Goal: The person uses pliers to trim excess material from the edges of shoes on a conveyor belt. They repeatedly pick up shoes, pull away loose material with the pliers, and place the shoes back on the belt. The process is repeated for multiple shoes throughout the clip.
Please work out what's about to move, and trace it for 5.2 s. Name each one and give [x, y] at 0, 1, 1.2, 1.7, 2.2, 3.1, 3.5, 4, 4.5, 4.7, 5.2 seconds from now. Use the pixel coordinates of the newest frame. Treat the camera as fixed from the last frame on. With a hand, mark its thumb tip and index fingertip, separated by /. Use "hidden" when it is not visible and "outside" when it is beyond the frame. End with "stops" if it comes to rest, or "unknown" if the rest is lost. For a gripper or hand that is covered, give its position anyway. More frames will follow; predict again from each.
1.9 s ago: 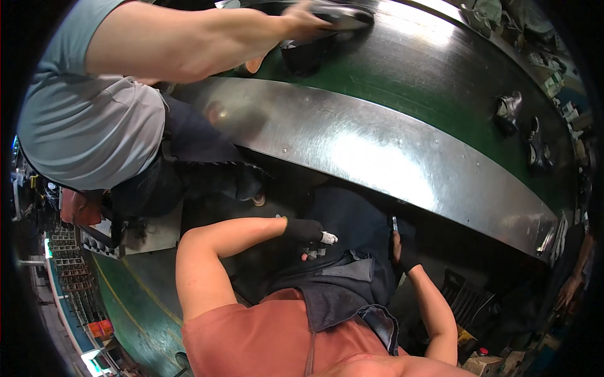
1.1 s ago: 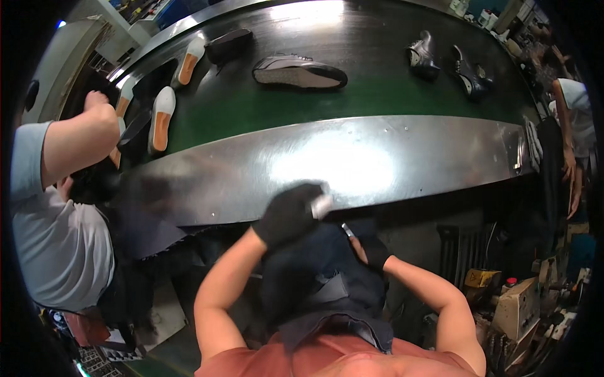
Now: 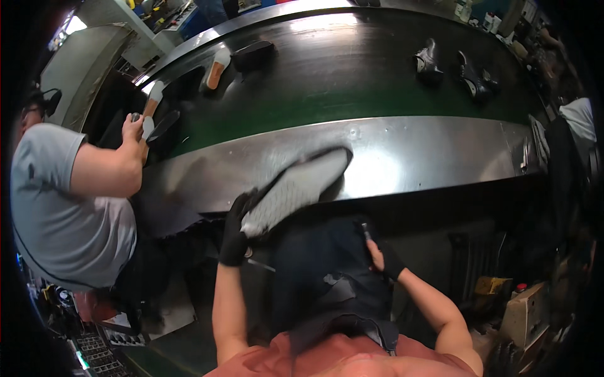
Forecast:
metal lasting pliers: [366, 234] [337, 255] [342, 265] [338, 267] [357, 339] [341, 323] [348, 328] [355, 257] [363, 275] [369, 269] [363, 284]
black shoe with white and grey patterned sole: [295, 190] [325, 254] [326, 269] [323, 275] [322, 301] [316, 288] [311, 288] [334, 267] [338, 266] [339, 258] [339, 265]
left hand: [261, 223]/[249, 191] [296, 214]/[334, 224] [318, 233]/[340, 233] [310, 239]/[337, 238] [321, 297]/[318, 269] [297, 258]/[324, 264] [300, 243]/[324, 263] [325, 273]/[314, 256] [341, 259]/[329, 240] [349, 257]/[327, 238] [324, 280]/[336, 276]
right hand: [368, 240]/[367, 258] [345, 270]/[331, 283] [343, 282]/[336, 283] [344, 285]/[337, 297] [349, 343]/[351, 331] [336, 322]/[338, 306] [337, 319]/[336, 306] [363, 265]/[354, 277] [374, 284]/[381, 290] [381, 278]/[394, 274] [369, 292]/[373, 293]

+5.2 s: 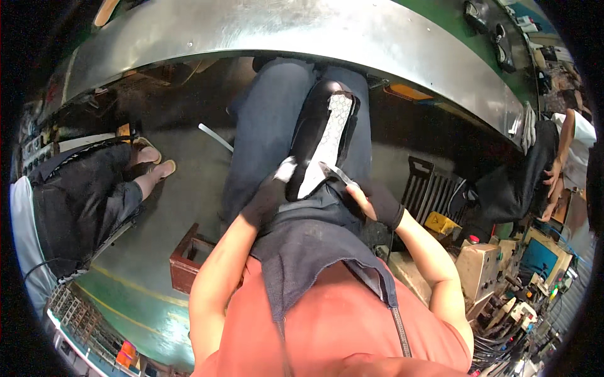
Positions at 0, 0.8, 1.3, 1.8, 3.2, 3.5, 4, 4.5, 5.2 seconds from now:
metal lasting pliers: [339, 175] [358, 197] [352, 191] [348, 174] [341, 163] [363, 176] [351, 155] [362, 181] [333, 129]
black shoe with white and grey patterned sole: [324, 139] [317, 154] [322, 149] [310, 120] [317, 130] [314, 132] [314, 134] [302, 137] outside
left hand: [293, 161]/[305, 159] [290, 204]/[276, 157] [303, 177]/[304, 153] [314, 149]/[299, 118] [332, 175]/[320, 117] [322, 128]/[322, 118] [329, 172]/[313, 124] [321, 164]/[304, 115] outside
right hand: [348, 187]/[348, 190] [367, 216]/[371, 220] [367, 206]/[364, 210] [364, 187]/[377, 184] [358, 177]/[363, 169] [375, 193]/[373, 196] [365, 178]/[354, 177] [362, 196]/[347, 204] [341, 135]/[331, 160]

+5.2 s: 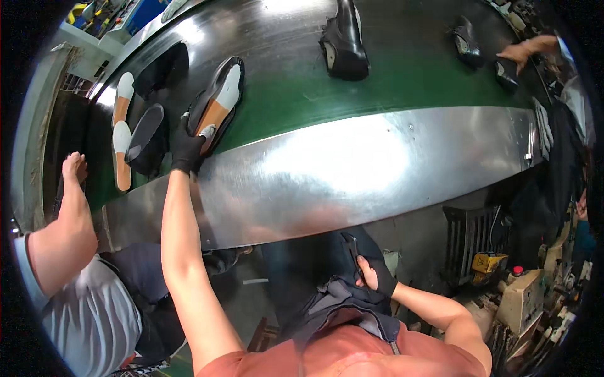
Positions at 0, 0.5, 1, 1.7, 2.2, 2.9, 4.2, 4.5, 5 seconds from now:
metal lasting pliers: [353, 251] [356, 252] [376, 283] [326, 277] [336, 308] [343, 294] [325, 309] [348, 307] [338, 309]
black shoe with tan and white sole: [216, 104] [224, 101] [310, 339] [322, 319] [322, 339] [317, 310] [331, 283] [333, 285] [330, 278]
left hand: [212, 125]/[190, 113] [220, 104]/[231, 103] [309, 329]/[296, 305] [292, 256]/[327, 255] [309, 338]/[304, 295] [294, 280]/[308, 270] [330, 275]/[309, 254] [314, 292]/[336, 286] [334, 288]/[332, 281]
right hand: [359, 257]/[357, 276] [363, 259]/[357, 250] [382, 297]/[376, 307] [341, 287]/[326, 296] [339, 323]/[336, 314] [350, 319]/[353, 322] [343, 324]/[346, 307] [361, 314]/[368, 311] [357, 322]/[366, 312]

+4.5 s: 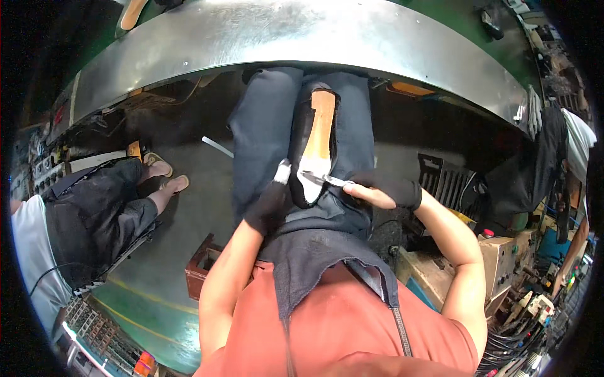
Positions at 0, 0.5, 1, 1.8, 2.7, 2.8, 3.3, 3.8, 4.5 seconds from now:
metal lasting pliers: [328, 180] [322, 166] [302, 206] [362, 178] [350, 168] [322, 187] [351, 153] [350, 149] [325, 166]
black shoe with tan and white sole: [316, 144] [315, 135] [318, 138] [319, 149] [319, 128] [319, 124] [328, 132] stops
left hand: [287, 161]/[312, 164] [312, 160]/[308, 156] [311, 170]/[296, 155] [322, 149]/[298, 114] [315, 142]/[298, 114] [315, 143]/[296, 115] [306, 116]/[317, 111] [312, 129]/[300, 107] [335, 130]/[310, 104]
right hand: [347, 187]/[351, 195] [347, 183]/[355, 181] [333, 226]/[339, 214] [377, 204]/[377, 211] [372, 174]/[384, 169] [348, 199]/[357, 191] [370, 172]/[375, 179] [372, 164]/[385, 160] [360, 186]/[357, 175]

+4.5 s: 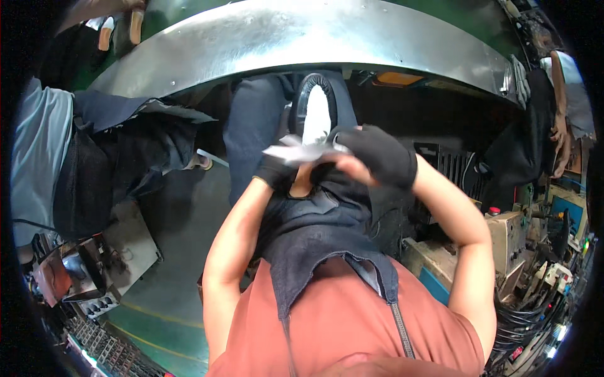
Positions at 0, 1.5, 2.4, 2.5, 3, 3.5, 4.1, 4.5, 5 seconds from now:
metal lasting pliers: [304, 152] [322, 126] [320, 123] [320, 123] [319, 121] [347, 124] [300, 127] [288, 134] [332, 236]
black shoe with tan and white sole: [312, 130] outside outside outside outside outside outside hidden hidden
black shoe with tan and white sole: [107, 33] [107, 33] [107, 37] [111, 35] [133, 12] [272, 135] [294, 117] [289, 114] [292, 166]
left hand: [318, 125]/[292, 106] [251, 81]/[269, 81] [110, 45]/[101, 57] [115, 48]/[103, 59] [125, 39]/[130, 38] [283, 137]/[274, 97] [271, 69]/[300, 89] [259, 72]/[294, 97] [294, 168]/[308, 157]
right hand: [338, 165]/[335, 157] [330, 129]/[319, 151] [333, 124]/[326, 146] [336, 128]/[329, 150] [324, 117]/[315, 146] [357, 141]/[334, 156] [314, 143]/[287, 148] [293, 156]/[289, 163] [323, 241]/[328, 225]

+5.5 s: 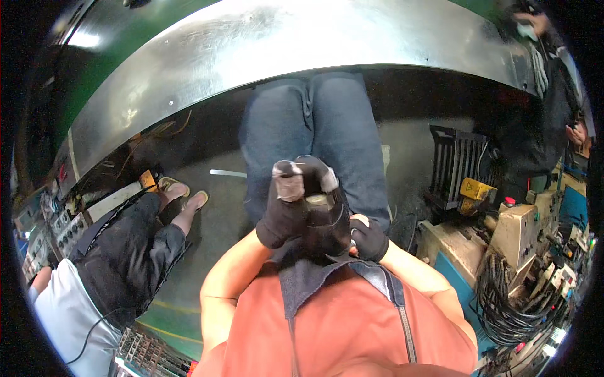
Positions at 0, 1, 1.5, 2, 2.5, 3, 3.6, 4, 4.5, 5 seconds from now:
metal lasting pliers: [352, 245] [358, 138] [357, 163] [351, 166] [357, 186] [362, 217] [369, 206] [383, 208] [355, 178] [334, 227]
black shoe with tan and white sole: [324, 212] [328, 162] [338, 153] [339, 151] [338, 146] [338, 144] [335, 157] [348, 148] [340, 141] [326, 137]
left hand: [294, 169]/[327, 189] [310, 159]/[307, 143] [323, 148]/[323, 132] [344, 180]/[307, 149] [342, 197]/[322, 177] [345, 186]/[326, 170] [342, 211]/[314, 178] [348, 173]/[316, 141] [318, 160]/[323, 143] [312, 152]/[305, 136]
right hand: [344, 251]/[349, 235] [373, 154]/[356, 159] [375, 173]/[384, 166] [366, 183]/[369, 178] [369, 199]/[377, 191] [369, 217]/[364, 207] [388, 216]/[395, 206] [395, 228]/[399, 224] [377, 188]/[388, 179] [357, 215]/[360, 201]

